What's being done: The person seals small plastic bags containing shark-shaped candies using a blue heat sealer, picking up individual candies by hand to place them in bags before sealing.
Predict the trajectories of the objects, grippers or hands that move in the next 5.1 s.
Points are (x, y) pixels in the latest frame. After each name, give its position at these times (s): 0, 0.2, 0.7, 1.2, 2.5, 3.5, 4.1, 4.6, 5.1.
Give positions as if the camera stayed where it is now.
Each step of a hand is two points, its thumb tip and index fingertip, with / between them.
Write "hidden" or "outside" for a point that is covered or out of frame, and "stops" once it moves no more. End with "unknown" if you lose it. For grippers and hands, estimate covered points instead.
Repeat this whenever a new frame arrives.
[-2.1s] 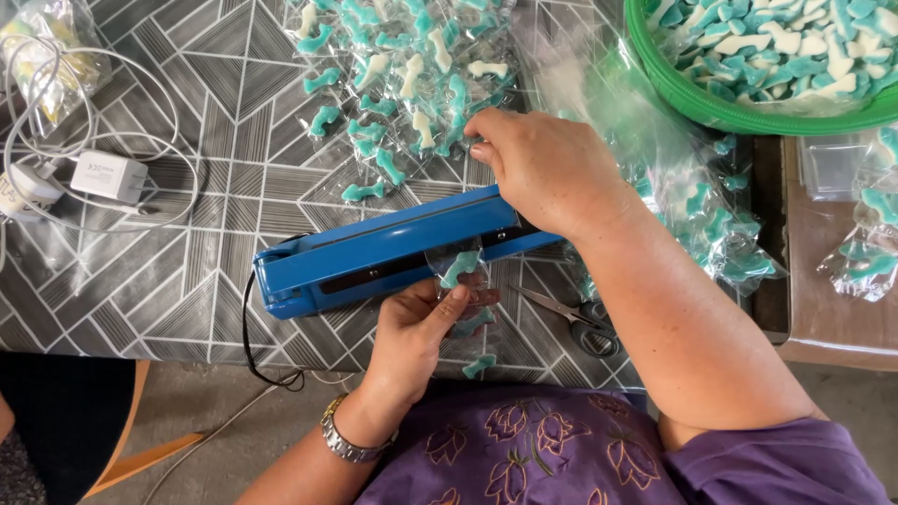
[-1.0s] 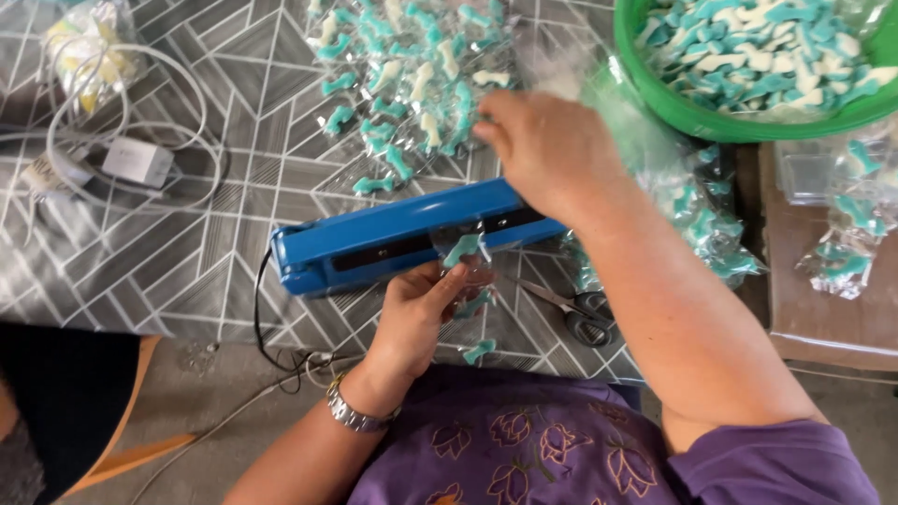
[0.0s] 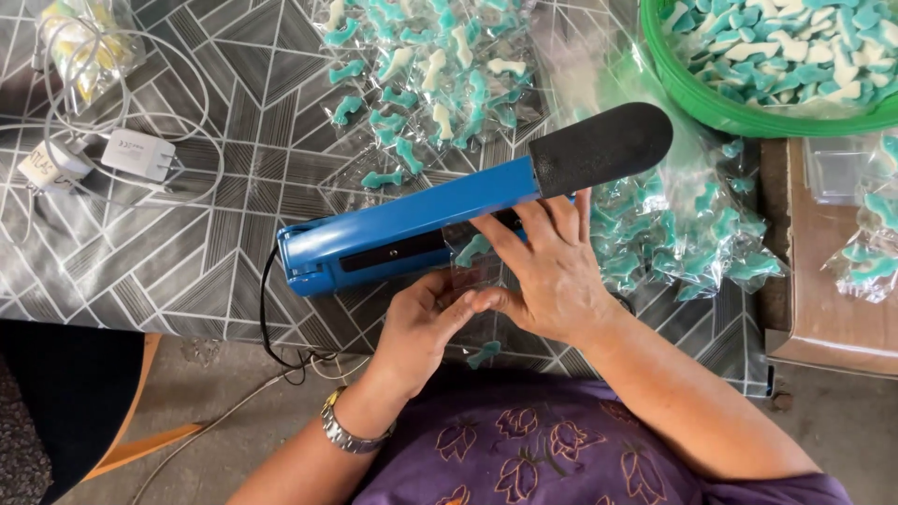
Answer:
small clear bag with one teal candy: hidden hidden hidden hidden (737, 219) (578, 320) (542, 301) (424, 355) (419, 302)
left hand: (480, 290)/(479, 284) (435, 333)/(433, 297) (321, 287)/(283, 217) (319, 293)/(292, 225) (471, 356)/(460, 292) (573, 327)/(579, 326) (539, 346)/(549, 344) (445, 398)/(462, 383) (442, 348)/(453, 332)
right hand: (468, 305)/(474, 211) (463, 316)/(457, 219) (466, 330)/(466, 216) (607, 299)/(616, 231) (724, 224)/(751, 197) (581, 327)/(581, 317) (540, 309)/(536, 287) (486, 275)/(485, 261) (490, 214)/(520, 246)

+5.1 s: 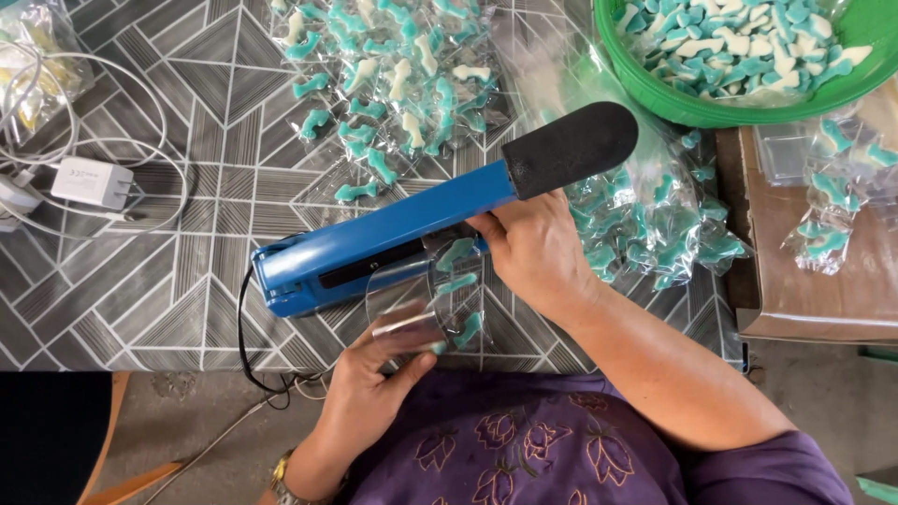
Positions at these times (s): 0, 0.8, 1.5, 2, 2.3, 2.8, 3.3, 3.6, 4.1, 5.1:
clear plastic strip with three teal candies: (456, 286) (519, 304) hidden hidden hidden hidden hidden hidden hidden hidden
small clear bag with one teal candy: (407, 311) (463, 333) (479, 310) (474, 265) (437, 259) (429, 246) (437, 242) stops
left hand: (434, 356)/(443, 339) (486, 353)/(498, 331) (463, 365)/(475, 364) (490, 307)/(486, 298) (453, 281)/(455, 279) (431, 269)/(451, 294) (439, 264)/(466, 271) (439, 264)/(467, 275) (438, 262)/(463, 282) (448, 264)/(461, 290)
right hand: (470, 219)/(502, 248) (534, 294)/(534, 274) outside (487, 257)/(510, 225) (441, 327)/(436, 245) (444, 330)/(438, 231) unknown

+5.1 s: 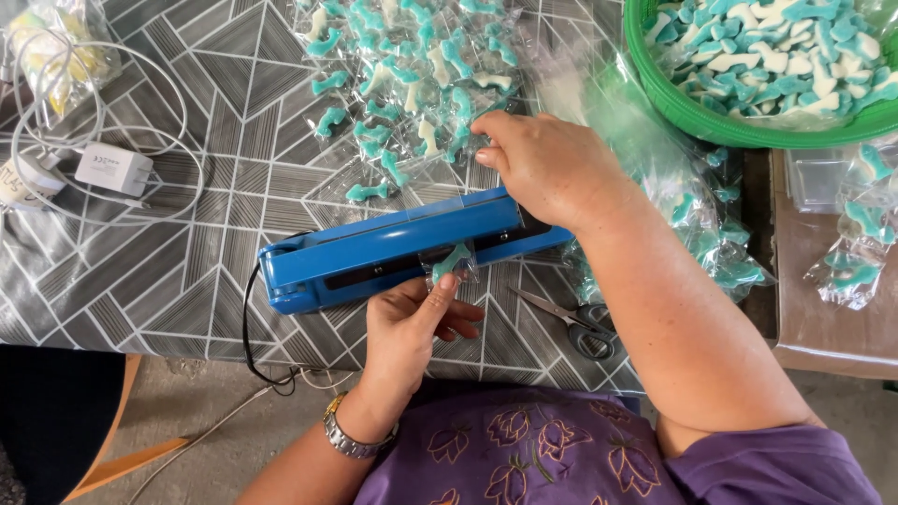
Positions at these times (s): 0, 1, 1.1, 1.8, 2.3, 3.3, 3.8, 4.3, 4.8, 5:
right hand: (484, 149)/(484, 132) (480, 154)/(479, 138) (480, 152)/(479, 138) (487, 133)/(494, 118) (644, 153)/(630, 88) (430, 342)/(422, 242) (454, 336)/(444, 227) (488, 218)/(485, 204) (474, 216)/(472, 207) (467, 216)/(468, 206)

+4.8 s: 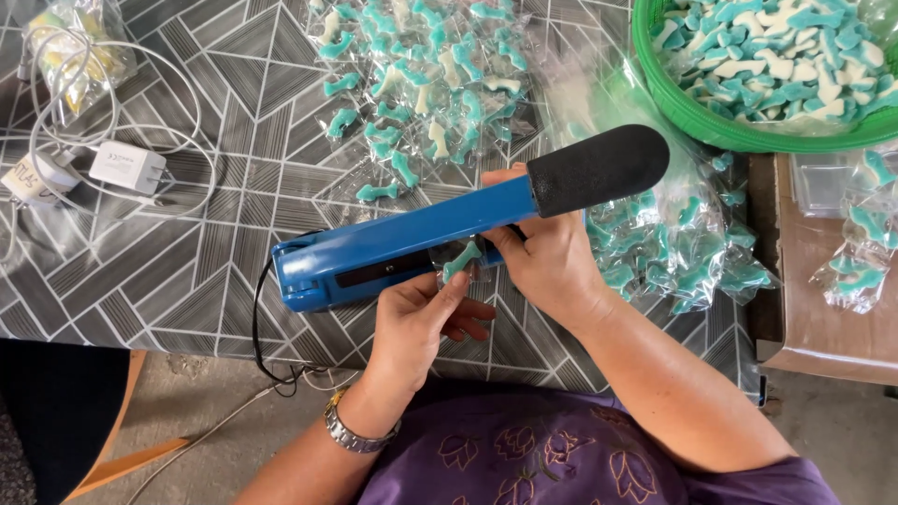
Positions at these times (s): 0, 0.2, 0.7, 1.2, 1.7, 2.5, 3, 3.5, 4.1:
small clear bag with one teal candy: (460, 254) (461, 254) (460, 254) (461, 253) (458, 252) (472, 260) (473, 272) (518, 257) (505, 258)
left hand: (469, 275)/(478, 294) (468, 274)/(478, 297) (465, 273)/(477, 293) (463, 268)/(479, 291) (461, 267)/(481, 283) (466, 278)/(464, 268) (470, 285)/(472, 280) (464, 299)/(443, 247) (469, 300)/(440, 247)
right hand: (486, 217)/(484, 208) (478, 217)/(479, 207) (481, 221)/(473, 201) (481, 219)/(481, 212) (476, 219)/(474, 214) (489, 260)/(490, 261) (492, 265)/(492, 270) (548, 237)/(541, 241) (535, 245)/(529, 241)

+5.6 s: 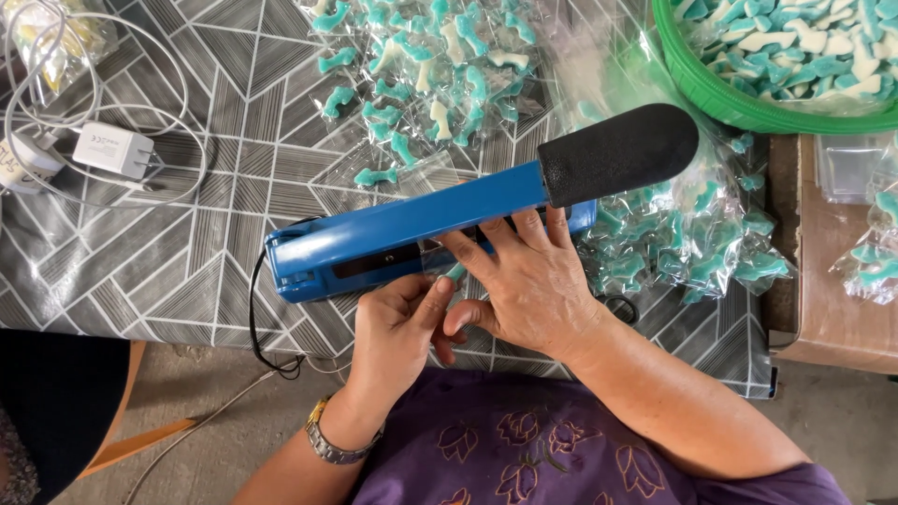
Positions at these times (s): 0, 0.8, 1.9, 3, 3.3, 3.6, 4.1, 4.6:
left hand: (452, 279)/(459, 292) (450, 280)/(459, 330) (461, 290)/(454, 307) (468, 297)/(455, 292) (460, 297)/(462, 294) (462, 299)/(456, 284) (454, 335)/(435, 360) (500, 354)/(524, 347)
right hand: (440, 327)/(438, 224) (482, 75)/outside (504, 125)/(517, 88) (503, 123)/(515, 108) (508, 105)/(533, 69) (572, 79)/(577, 77) (776, 227)/(756, 263) (767, 262)/(766, 261)

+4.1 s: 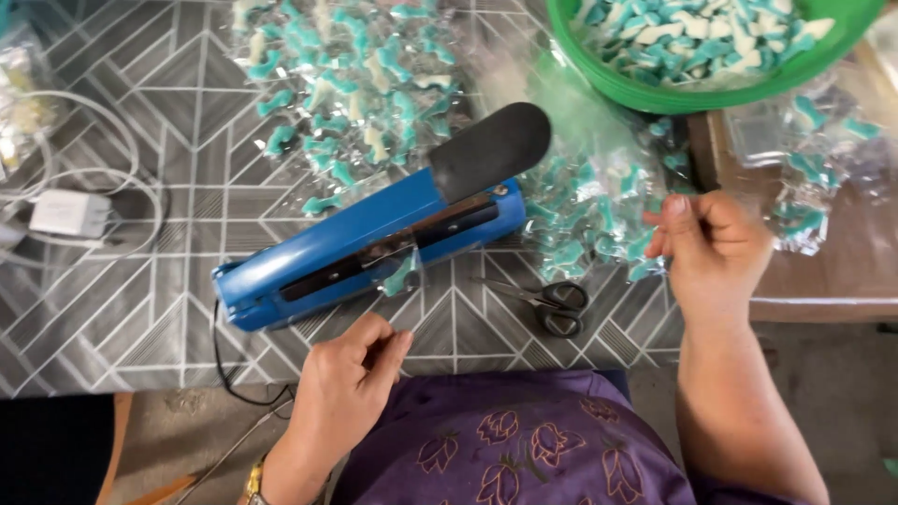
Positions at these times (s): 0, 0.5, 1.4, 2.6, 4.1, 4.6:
left hand: (405, 340)/(389, 366) (451, 352)/(476, 342) (470, 373)/(459, 377) (446, 379)/(438, 364) (370, 325)/(349, 287) (390, 330)/(385, 304)
right hand: (676, 196)/(670, 232) (686, 230)/(686, 229) (606, 222)/(595, 210) (402, 214)/(410, 191) (373, 329)/(381, 241) (416, 233)/(410, 215)

